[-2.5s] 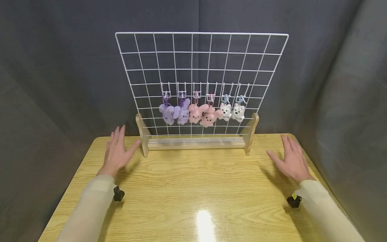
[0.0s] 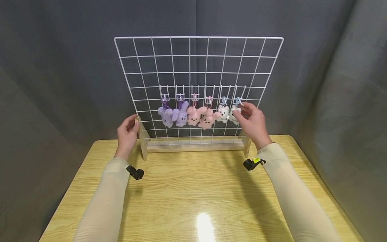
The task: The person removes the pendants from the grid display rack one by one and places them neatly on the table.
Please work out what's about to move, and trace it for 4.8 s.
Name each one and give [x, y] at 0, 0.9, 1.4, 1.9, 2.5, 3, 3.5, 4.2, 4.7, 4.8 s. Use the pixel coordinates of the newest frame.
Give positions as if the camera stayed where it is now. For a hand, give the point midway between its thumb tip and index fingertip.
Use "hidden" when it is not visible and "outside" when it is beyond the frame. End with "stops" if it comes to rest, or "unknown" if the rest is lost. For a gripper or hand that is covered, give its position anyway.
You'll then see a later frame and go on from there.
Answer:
white bear plush pendant: [235, 116] [235, 119] [235, 124] [236, 127] [241, 151] [242, 163] [242, 168] [243, 173] stops
right hand: [235, 108] [235, 109] [236, 111] [239, 114] [237, 137] [239, 148] [237, 153] [238, 159] stops

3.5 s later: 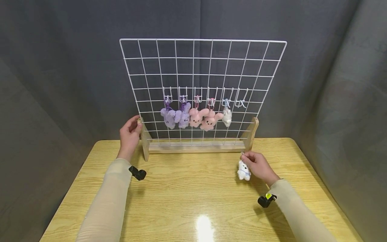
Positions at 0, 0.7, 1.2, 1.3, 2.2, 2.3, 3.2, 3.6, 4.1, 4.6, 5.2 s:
right hand: [239, 156] [239, 161] [239, 163] [239, 163] [240, 160] [240, 160] [239, 142] [237, 129] [232, 120] [228, 117] [225, 114]

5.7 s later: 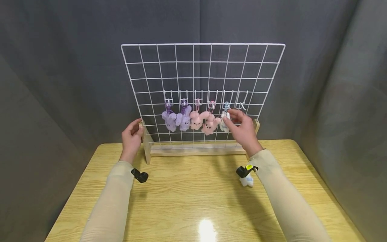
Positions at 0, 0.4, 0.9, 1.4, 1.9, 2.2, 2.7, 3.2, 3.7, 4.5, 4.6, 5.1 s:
white bear plush pendant: [225, 122] [225, 123] [224, 125] [226, 127] [227, 130] [228, 131] [229, 134] [226, 144] [224, 154] [222, 165] [223, 167] [227, 172]
right hand: [225, 115] [224, 114] [224, 115] [226, 117] [227, 117] [227, 117] [228, 121] [224, 131] [221, 141] [219, 152] [220, 153] [222, 159]

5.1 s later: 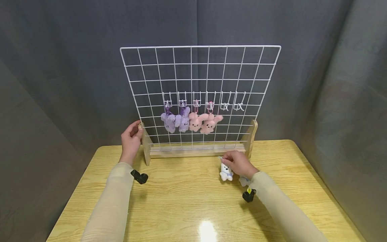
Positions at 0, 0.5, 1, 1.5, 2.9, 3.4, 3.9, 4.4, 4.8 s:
right hand: [221, 159] [223, 163] [223, 166] [223, 167] [221, 147] [220, 137] [222, 127] [219, 122] [217, 120]

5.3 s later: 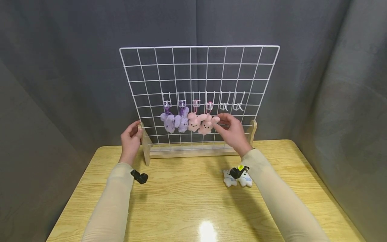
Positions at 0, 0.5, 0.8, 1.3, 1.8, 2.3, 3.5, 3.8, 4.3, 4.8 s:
pink bunny plush pendant: [206, 125] [205, 127] [205, 127] [206, 126] [208, 131] [208, 133] [210, 147] [209, 152] [208, 160] [209, 168]
right hand: [215, 120] [208, 117] [208, 117] [207, 118] [210, 118] [209, 120] [207, 129] [205, 134] [204, 142] [204, 150]

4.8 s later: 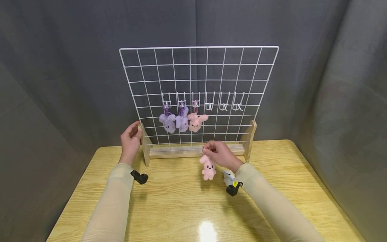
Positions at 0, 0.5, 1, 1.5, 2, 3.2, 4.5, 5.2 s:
pink bunny plush pendant: [209, 168] [211, 173] [212, 178] stops
right hand: [203, 150] [206, 155] [207, 160] [206, 162] [206, 163] [212, 151] [205, 121] [203, 121]

